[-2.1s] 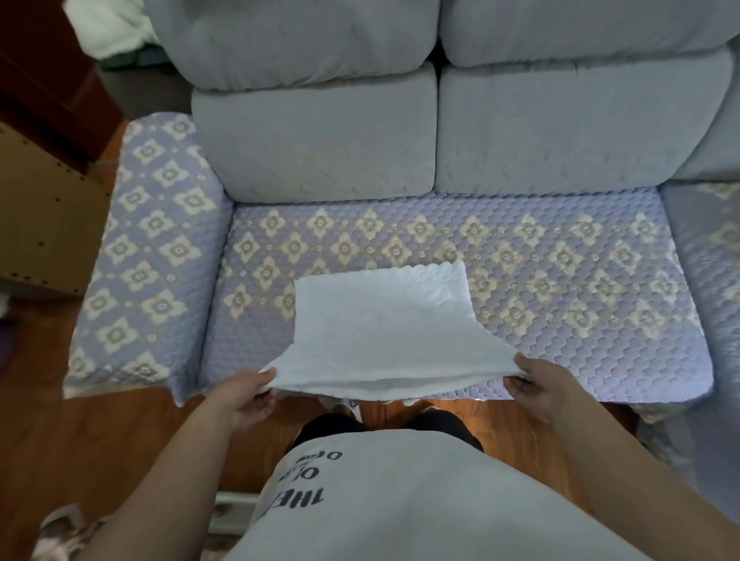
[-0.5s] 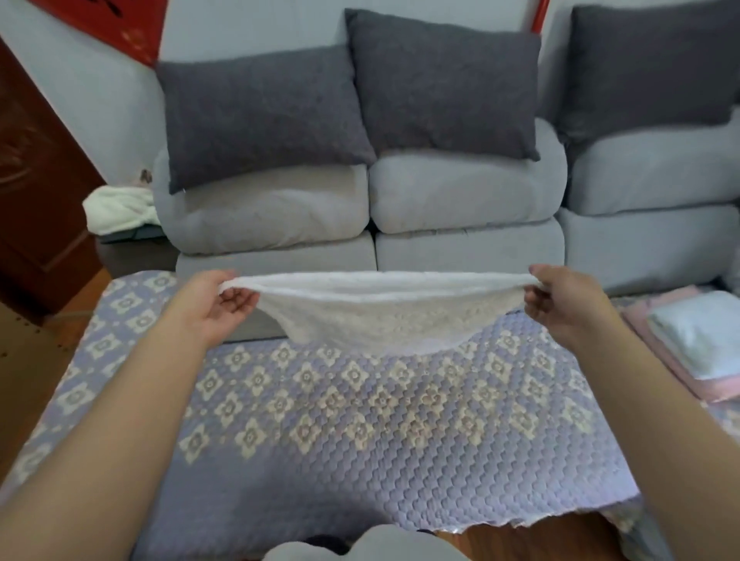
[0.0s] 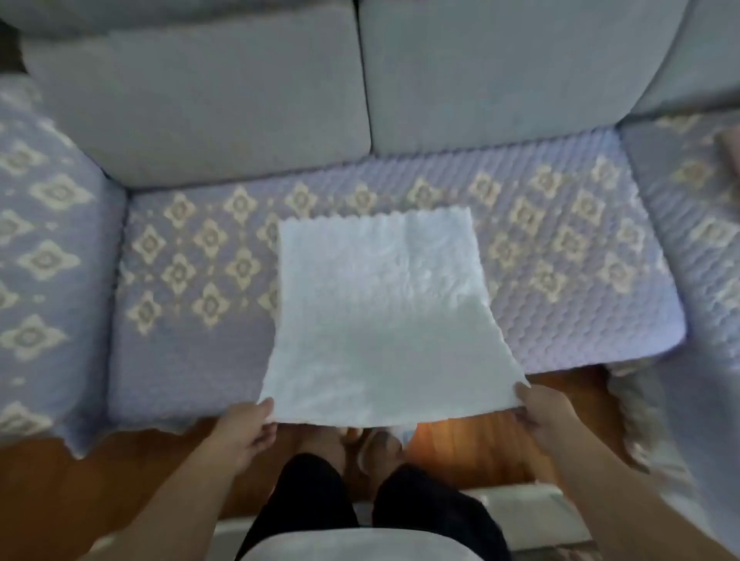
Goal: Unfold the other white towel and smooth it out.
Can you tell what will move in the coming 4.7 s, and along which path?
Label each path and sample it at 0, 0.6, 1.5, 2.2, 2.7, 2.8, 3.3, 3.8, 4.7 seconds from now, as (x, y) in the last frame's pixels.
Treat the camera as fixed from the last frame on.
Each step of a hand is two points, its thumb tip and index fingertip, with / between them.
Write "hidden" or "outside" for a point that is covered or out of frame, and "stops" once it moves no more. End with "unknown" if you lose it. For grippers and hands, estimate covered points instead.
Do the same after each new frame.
white embossed towel: (385, 317) (377, 274) (380, 265) (379, 257) (377, 257) (377, 257) (377, 258) (386, 222) (424, 244)
left hand: (273, 403)/(271, 406) (266, 301)/(267, 299) (329, 223)/(322, 220) (308, 210)/(304, 214) (356, 243)/(346, 225) (344, 234)/(334, 216) (296, 255)/(271, 253) (371, 224)/(364, 199) (439, 270)/(433, 245)
right hand: (514, 388)/(510, 392) (504, 275)/(499, 275) (441, 216)/(448, 208) (460, 198)/(462, 199) (412, 224)/(425, 204) (430, 226)/(447, 207) (356, 224)/(365, 210) (377, 185)/(373, 196) (427, 225)/(432, 202)

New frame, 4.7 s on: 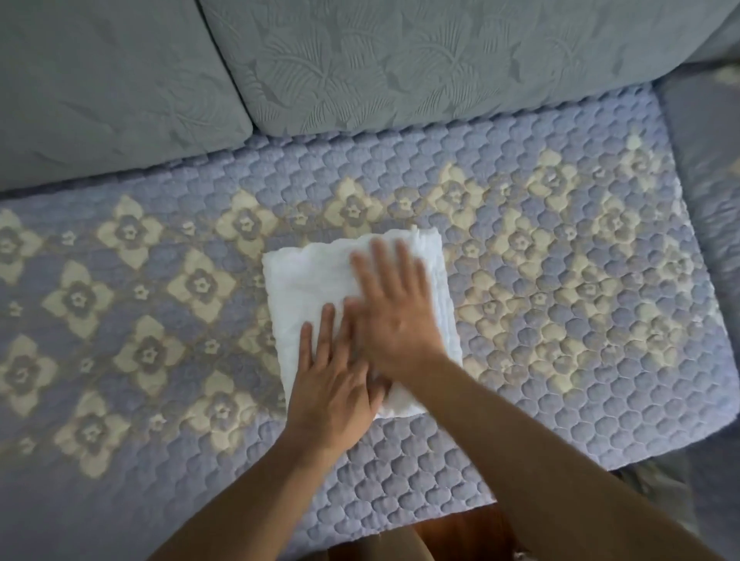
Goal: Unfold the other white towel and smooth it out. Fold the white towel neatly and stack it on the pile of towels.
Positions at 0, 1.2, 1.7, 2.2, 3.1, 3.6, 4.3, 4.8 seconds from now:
white embossed towel: (356, 318) (503, 464) outside outside outside outside outside hidden
left hand: (384, 368)/(372, 318) (282, 421)/(362, 436) unknown
right hand: (356, 294)/(365, 247) (681, 479)/(622, 439) outside outside outside outside outside unknown

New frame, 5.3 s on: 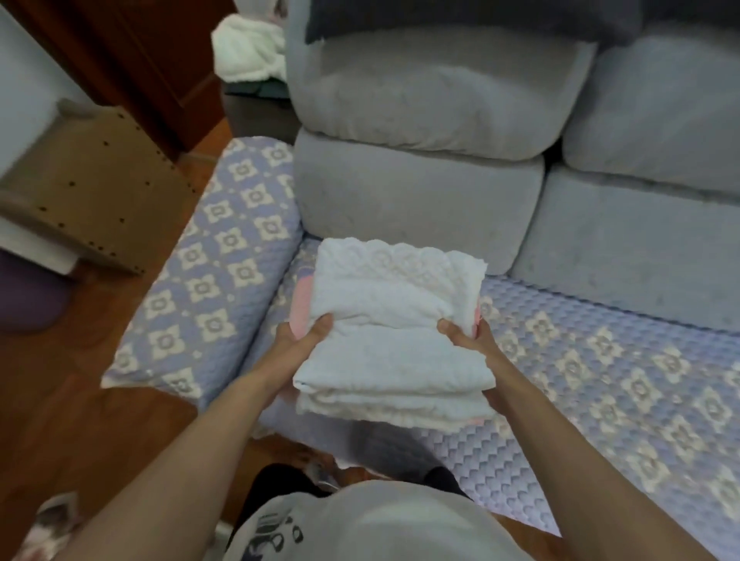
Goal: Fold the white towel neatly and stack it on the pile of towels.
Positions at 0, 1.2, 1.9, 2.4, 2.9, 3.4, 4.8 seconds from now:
white embossed towel: (395, 318) (195, 113) (236, 149) stops
pile of folded pink and white towels: (390, 347) (195, 132) (228, 167) stops
left hand: (325, 314)/(307, 316) (152, 102)/(157, 109) (208, 137)/(218, 116) (220, 130)/(220, 103) (227, 129)/(231, 108) (201, 105)/(201, 102) (214, 133)/(218, 112)
right hand: (445, 315)/(465, 304) (222, 113)/(247, 121) (180, 132)/(181, 124) (215, 122)/(229, 113) (246, 121)/(258, 111) (243, 128)/(262, 115) (234, 131)/(253, 117)

